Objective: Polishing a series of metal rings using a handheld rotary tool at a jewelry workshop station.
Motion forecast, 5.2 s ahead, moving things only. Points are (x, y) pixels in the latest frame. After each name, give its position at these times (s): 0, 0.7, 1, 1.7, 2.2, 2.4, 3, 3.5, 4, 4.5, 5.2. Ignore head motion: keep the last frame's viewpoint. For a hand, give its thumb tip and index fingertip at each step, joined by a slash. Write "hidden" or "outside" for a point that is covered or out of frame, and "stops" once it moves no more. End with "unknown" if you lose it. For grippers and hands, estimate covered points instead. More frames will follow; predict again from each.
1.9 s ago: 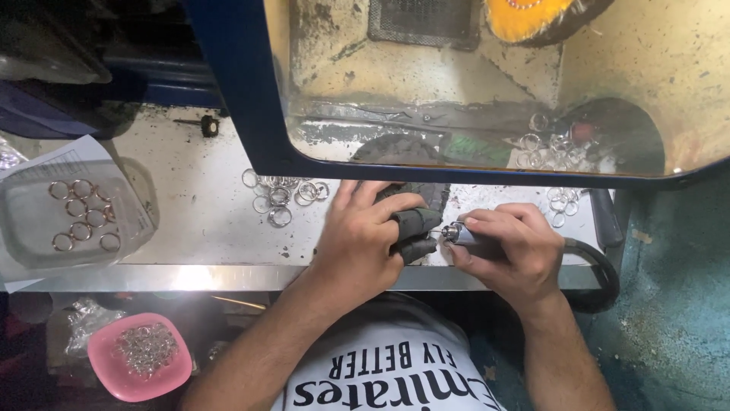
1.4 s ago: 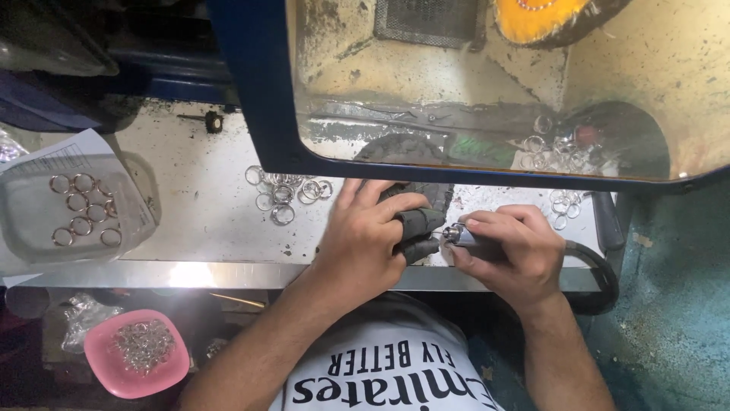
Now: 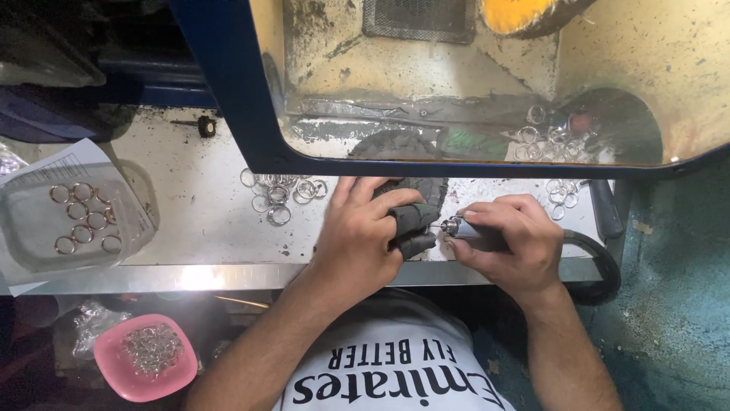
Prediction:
gray handheld rotary tool: (474, 232) (475, 235) (476, 237) (530, 237) (529, 245) (530, 248) (534, 255) (559, 227) (604, 154) (606, 177) (594, 169)
left hand: (402, 231)/(413, 221) (408, 235)/(416, 221) (405, 236)/(417, 227) (429, 232)/(399, 224) (352, 217)/(327, 179) (294, 202)/(267, 196) (303, 224)/(293, 193) (319, 255)/(317, 216) (301, 230)/(296, 200) (300, 227)/(289, 184) (260, 227)/(280, 197)
right hand: (449, 235)/(469, 214) (449, 239)/(467, 217) (450, 236)/(468, 219) (501, 231)/(536, 221) (499, 241)/(532, 228) (500, 240)/(533, 228) (501, 247)/(539, 239) (512, 227)/(569, 207) (580, 151)/(589, 170) (569, 178)/(581, 186) (567, 181)/(605, 147)

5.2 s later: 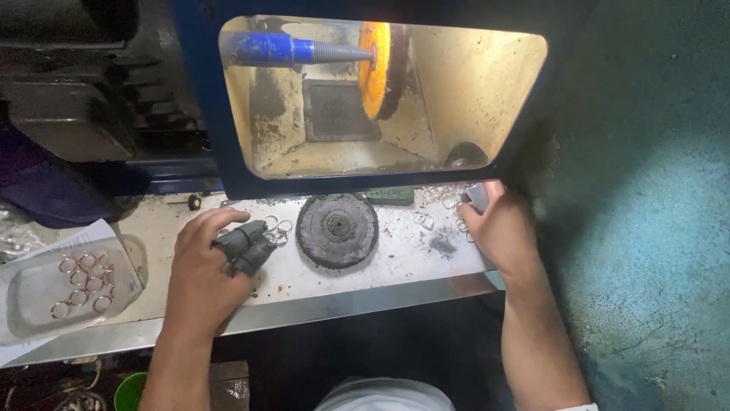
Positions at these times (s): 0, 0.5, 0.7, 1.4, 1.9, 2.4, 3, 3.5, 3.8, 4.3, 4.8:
gray handheld rotary tool: (477, 198) (475, 193) (475, 194) (440, 211) (388, 236) (403, 230) (408, 233) (414, 220) (414, 220) (403, 226) (406, 231)
left hand: (229, 272)/(246, 245) (231, 268)/(247, 243) (268, 266)/(252, 226) (268, 264)/(252, 227) (287, 297)/(275, 245) (350, 274)/(350, 253) (363, 266)/(347, 257) (362, 270)/(346, 262) (361, 268)/(343, 264) (361, 267)/(349, 252) (341, 275)/(341, 270)
right hand: (462, 209)/(479, 183) (467, 200)/(474, 177) (467, 197)/(475, 177) (422, 219)/(444, 224) (368, 254)/(375, 219) (373, 257)/(403, 216) (389, 240)/(408, 220) (399, 225)/(417, 213) (401, 224)/(418, 212) (387, 239)/(407, 213) (394, 245)/(405, 216)

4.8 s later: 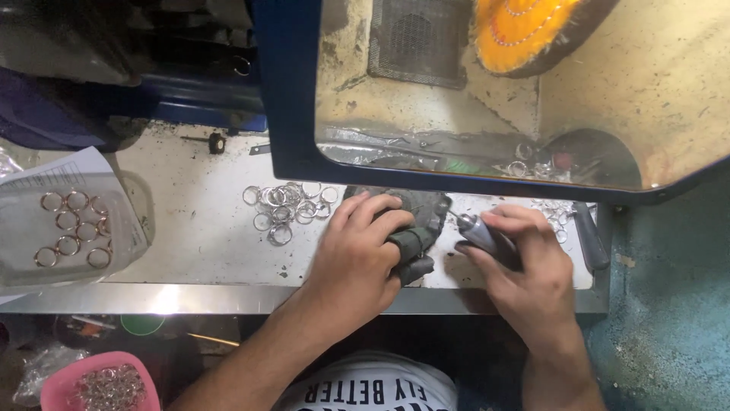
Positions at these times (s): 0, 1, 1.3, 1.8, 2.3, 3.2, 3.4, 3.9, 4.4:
gray handheld rotary tool: (486, 239) (470, 257) stops
right hand: (465, 250)/(490, 219) (441, 267)/(459, 241) (444, 265)/(459, 241) (446, 266)/(459, 241) (445, 266)/(458, 240) (448, 265)/(459, 241) (439, 266)/(458, 240) stops

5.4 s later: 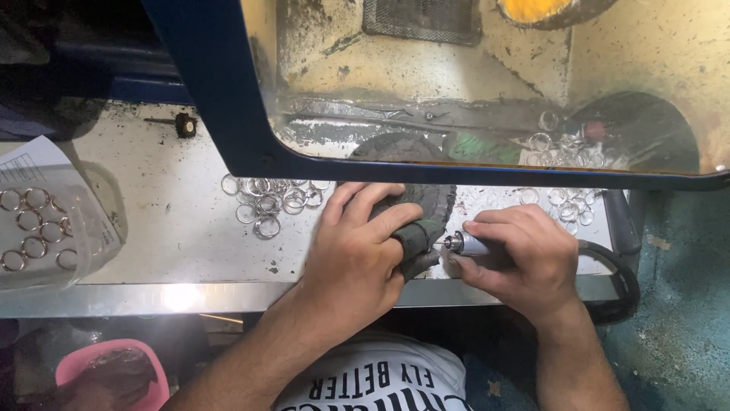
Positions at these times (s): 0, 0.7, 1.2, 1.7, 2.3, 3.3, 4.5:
gray handheld rotary tool: (477, 245) (478, 247) (479, 245) (478, 245) (477, 244) (515, 246) (535, 238)
left hand: (392, 263)/(396, 262) (393, 262)/(394, 262) (390, 263)/(393, 264) (391, 261)/(394, 262) (390, 260)/(392, 263) (415, 256)/(401, 254) (420, 264)/(412, 245)
right hand: (445, 258)/(469, 229) (449, 259)/(468, 229) (451, 257)/(468, 228) (453, 254)/(467, 227) (451, 255)/(468, 227) (478, 258)/(516, 229) (506, 239)/(539, 222)

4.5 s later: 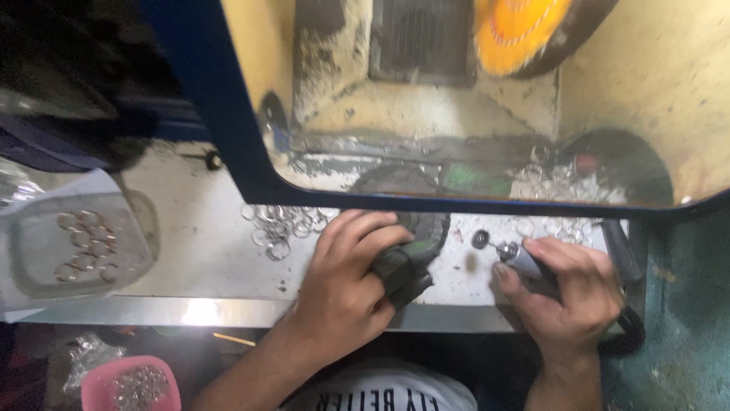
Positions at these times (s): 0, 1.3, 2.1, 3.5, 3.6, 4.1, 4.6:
gray handheld rotary tool: (527, 263) (629, 262) (596, 217) (563, 217) (573, 218) (563, 229) (518, 239)
silver metal ring: (522, 225) (522, 225) (522, 225) (522, 225) (522, 225) (520, 234) (490, 244)
left hand: (414, 284)/(407, 266) (391, 312)/(394, 287) (399, 309)/(387, 282) (392, 300)/(372, 291) (389, 298)/(373, 290) (396, 300)/(371, 291) (399, 301)/(395, 266)
right hand: (499, 264)/(531, 247) (592, 251)/(626, 242) (562, 205)/(593, 185) (541, 211)/(564, 187) (550, 216)/(574, 210) (517, 237)/(551, 242) (489, 261)/(496, 214)

